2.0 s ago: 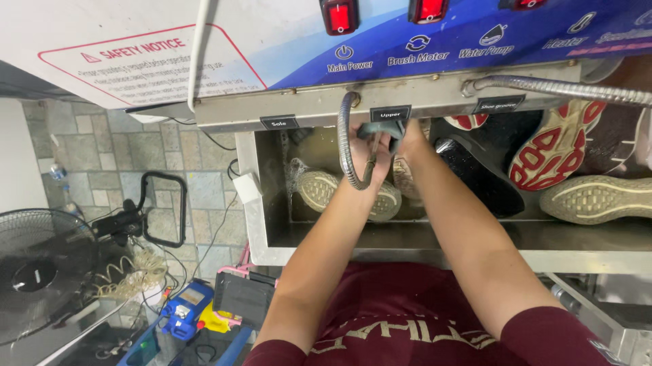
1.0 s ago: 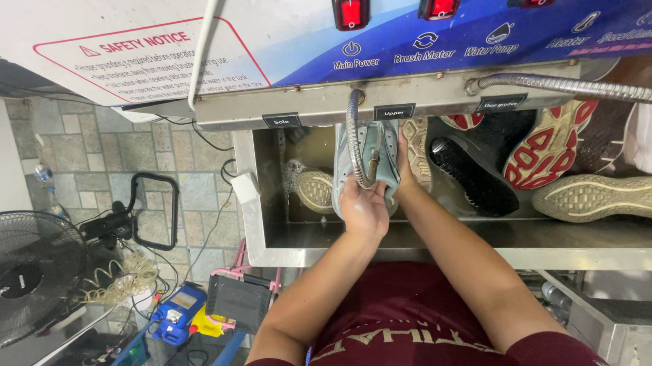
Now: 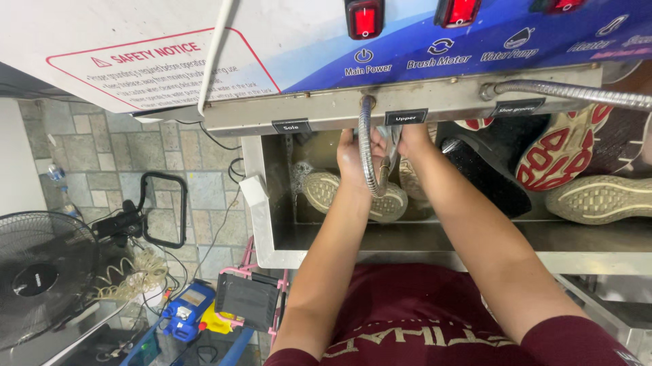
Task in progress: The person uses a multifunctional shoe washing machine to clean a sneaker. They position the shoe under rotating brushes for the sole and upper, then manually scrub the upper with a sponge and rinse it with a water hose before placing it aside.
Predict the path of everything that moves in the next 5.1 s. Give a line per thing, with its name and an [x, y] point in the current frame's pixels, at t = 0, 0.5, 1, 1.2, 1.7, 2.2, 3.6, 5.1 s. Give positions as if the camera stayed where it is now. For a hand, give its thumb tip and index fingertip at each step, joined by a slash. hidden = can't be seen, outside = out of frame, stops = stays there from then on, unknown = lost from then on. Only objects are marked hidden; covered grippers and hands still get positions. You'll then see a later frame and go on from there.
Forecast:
grey-blue sneaker with orange accents: [385, 137] [383, 175] [403, 152] [406, 141] [409, 159] [418, 160] [412, 162] [425, 192]
left hand: [347, 125]/[370, 129] [342, 169]/[359, 176] [366, 136]/[367, 130] [375, 131]/[374, 130] [384, 162]/[386, 154] [397, 182]/[402, 156] [391, 173]/[408, 134] [399, 237]/[400, 195]
right hand: [403, 95]/[388, 96] [412, 147]/[399, 129] [422, 134]/[410, 137] [424, 126]/[410, 129] [434, 172]/[431, 122] [416, 205]/[411, 151] [418, 162]/[424, 133] [440, 171]/[407, 182]

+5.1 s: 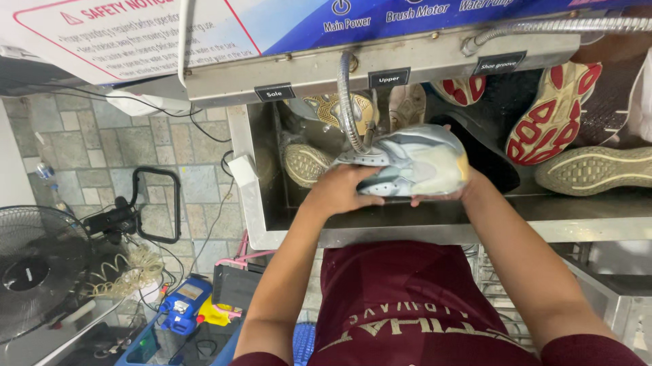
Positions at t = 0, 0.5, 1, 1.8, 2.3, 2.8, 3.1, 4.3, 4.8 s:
grey-blue sneaker with orange accents: [407, 165] [395, 131] [394, 116] [442, 167] [437, 180] [417, 185] [412, 178] [364, 198] [347, 195]
short flexible metal hose: [345, 110] [345, 110] [345, 110] [301, 132] [246, 130] [298, 134] stops
long flexible metal hose: [570, 25] [570, 25] [570, 25] [570, 25] [570, 25] [570, 25] [570, 25] [526, 91] [510, 70]
left hand: [382, 207]/[381, 166] [369, 121]/[369, 110] [368, 122]/[362, 91] [320, 143]/[338, 139] [273, 119]/[266, 132] [335, 191]/[325, 179] [419, 214]/[401, 203] [360, 234]/[355, 223] [347, 232]/[344, 219]
right hand: [423, 146]/[393, 159] [404, 140]/[393, 125] [409, 116]/[403, 77] [473, 206]/[466, 154] [472, 207]/[460, 177] [445, 201]/[435, 168] [439, 195]/[428, 158] [540, 141]/[511, 158] [482, 109]/[432, 120]

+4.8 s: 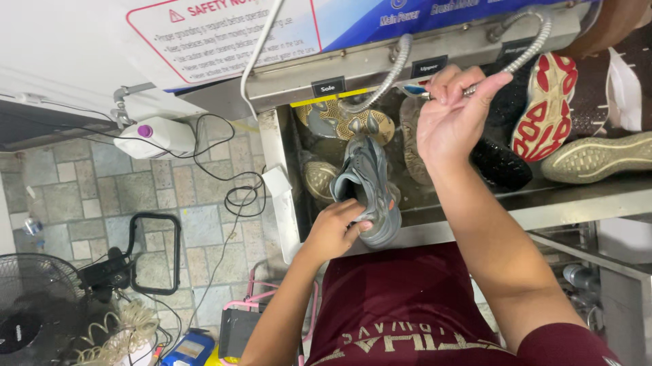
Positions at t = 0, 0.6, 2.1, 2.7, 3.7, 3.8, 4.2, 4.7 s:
grey-blue sneaker with orange accents: [367, 190] [366, 189] [365, 170] [352, 171] [410, 162] [414, 167] [421, 171] [408, 174]
long flexible metal hose: [520, 61] [512, 77] stops
left hand: [369, 227]/[365, 215] [357, 221]/[357, 215] [353, 153]/[349, 136] [349, 143]/[335, 126] [360, 206]/[349, 179] [363, 209]/[351, 173] [363, 211]/[349, 167] [361, 209]/[348, 173]
right hand: [509, 87]/[457, 105] [407, 151]/[408, 144] [370, 177]/[369, 155] [362, 157]/[351, 151] [433, 172]/[408, 158] [451, 178]/[423, 160] [506, 155]/[481, 140] [483, 147]/[462, 138]

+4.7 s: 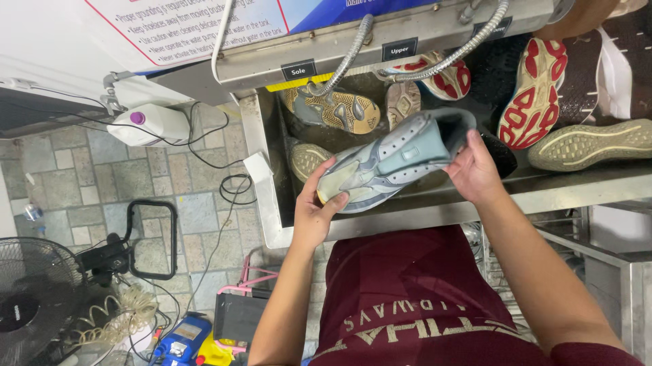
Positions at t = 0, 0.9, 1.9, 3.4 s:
grey-blue sneaker with orange accents: [395, 161] [371, 158] [398, 154] [403, 211]
left hand: [347, 197]/[333, 161] [342, 183]/[322, 175] [387, 126]/[387, 127] [381, 205]/[384, 202]
right hand: [472, 132]/[452, 123] [394, 134]/[400, 123] [389, 140]/[395, 94] [437, 229]/[430, 214]

